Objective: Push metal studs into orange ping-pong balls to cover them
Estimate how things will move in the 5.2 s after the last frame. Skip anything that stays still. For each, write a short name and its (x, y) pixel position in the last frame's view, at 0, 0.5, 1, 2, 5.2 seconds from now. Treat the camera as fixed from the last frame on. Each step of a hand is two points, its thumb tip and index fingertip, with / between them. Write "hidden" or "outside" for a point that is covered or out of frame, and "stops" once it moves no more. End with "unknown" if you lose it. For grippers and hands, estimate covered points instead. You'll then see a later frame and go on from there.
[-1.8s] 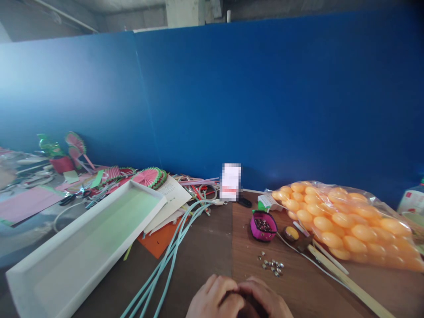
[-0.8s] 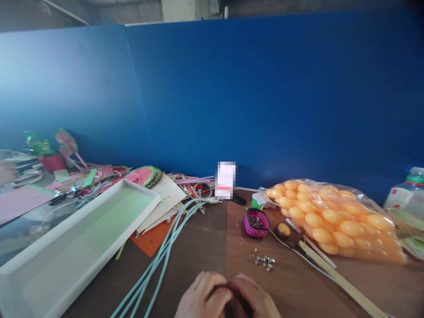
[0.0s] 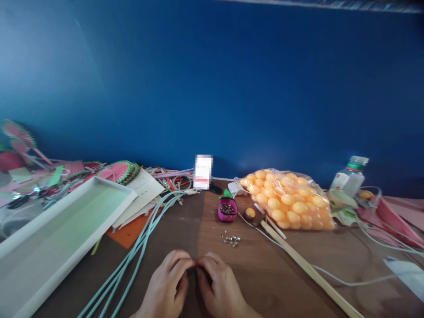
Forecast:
orange ping-pong ball partly covered with studs: (250, 214) (250, 213) (250, 213) (240, 234) (245, 277)
white tray with green lining: (58, 237) (58, 237) (58, 237) (58, 237) (144, 278)
left hand: (180, 276)/(194, 268) (183, 285)/(197, 280) (184, 289)/(197, 286) (181, 287)/(195, 280) outside/(113, 294)
right hand: (203, 273)/(193, 270) (242, 230)/(236, 224) (244, 220)/(249, 204) (241, 250)/(241, 224) (240, 308)/(252, 270)

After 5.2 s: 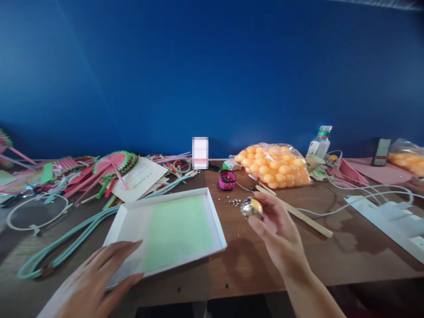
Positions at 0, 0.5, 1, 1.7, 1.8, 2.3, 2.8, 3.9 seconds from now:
orange ping-pong ball partly covered with studs: (251, 208) (219, 222) (199, 192) (202, 196) (204, 196) (208, 195) (213, 198) (213, 201)
left hand: (144, 271)/(146, 242) (221, 223)/(220, 209) (200, 189)/(197, 186) (201, 194)/(203, 191) (201, 194)/(204, 191) (212, 199)/(207, 188) (217, 199)/(211, 192) (219, 205)/(211, 193)
right hand: (251, 217)/(256, 195) (222, 233)/(224, 207) (226, 190)/(222, 190) (221, 196)/(220, 199) (222, 194)/(220, 195) (226, 192)/(227, 190) (229, 193)/(230, 190) (231, 193)/(229, 190)

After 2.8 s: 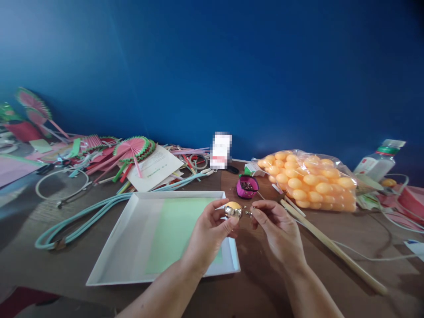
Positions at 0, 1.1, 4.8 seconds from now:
right hand: (254, 210)/(254, 206) (256, 210)/(253, 205) (267, 220)/(257, 206)

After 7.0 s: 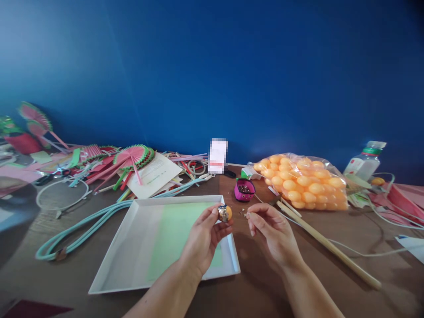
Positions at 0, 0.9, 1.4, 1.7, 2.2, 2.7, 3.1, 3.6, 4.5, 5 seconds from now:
small metal stud: (246, 215) (235, 219) stops
left hand: (220, 210)/(223, 207) (224, 211)/(227, 206) stops
right hand: (252, 216)/(250, 213) (238, 219)/(238, 219) (239, 217)/(239, 219) (240, 219)/(242, 221) stops

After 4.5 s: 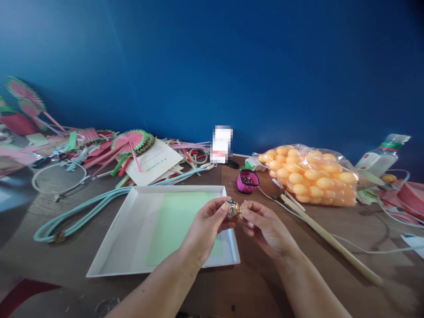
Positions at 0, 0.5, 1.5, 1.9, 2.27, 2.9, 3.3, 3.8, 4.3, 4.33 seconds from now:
orange ping-pong ball partly covered with studs: (233, 209) (232, 209) (232, 209) (232, 210) (231, 211) (232, 209) (233, 209) (232, 210) (219, 202) (219, 202)
left hand: (230, 204)/(231, 200) (230, 203)/(231, 200) (232, 204)/(231, 200) (234, 204)/(233, 201) (234, 205)/(233, 201) (227, 202)/(234, 200) (231, 204)/(234, 200) (230, 204)/(230, 200) (215, 199)/(215, 196) (215, 199)/(216, 196)
right hand: (243, 209)/(245, 215) (243, 209)/(244, 214) (243, 211)/(244, 215) (242, 212)/(244, 214) (241, 213)/(244, 216) (245, 208)/(243, 211) (240, 211)/(242, 208) (241, 207)/(240, 206) (255, 199)/(252, 198) (253, 200)/(250, 199)

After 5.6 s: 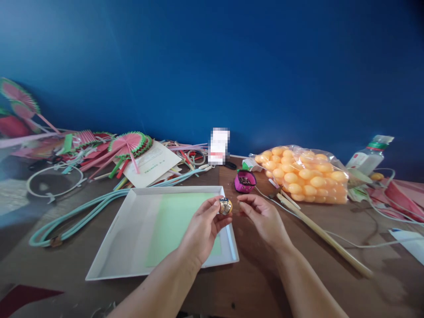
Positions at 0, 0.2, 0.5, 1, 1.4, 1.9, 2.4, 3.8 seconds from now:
small metal stud: (238, 201) (240, 202) (241, 201) (242, 202) (242, 203) (243, 205) (240, 210) (237, 211)
left hand: (221, 202)/(223, 198) (222, 202)/(223, 198) (223, 202)/(224, 198) (223, 202)/(224, 198) (223, 203)/(223, 198) (223, 202)/(224, 198) (225, 203)/(227, 198) (228, 204)/(232, 200)
right hand: (241, 202)/(239, 199) (243, 203)/(242, 201) (244, 202)/(241, 197) (246, 203)/(241, 195) (244, 203)/(243, 200) (247, 206)/(247, 204) (244, 210)/(243, 208) (241, 212)/(242, 214)

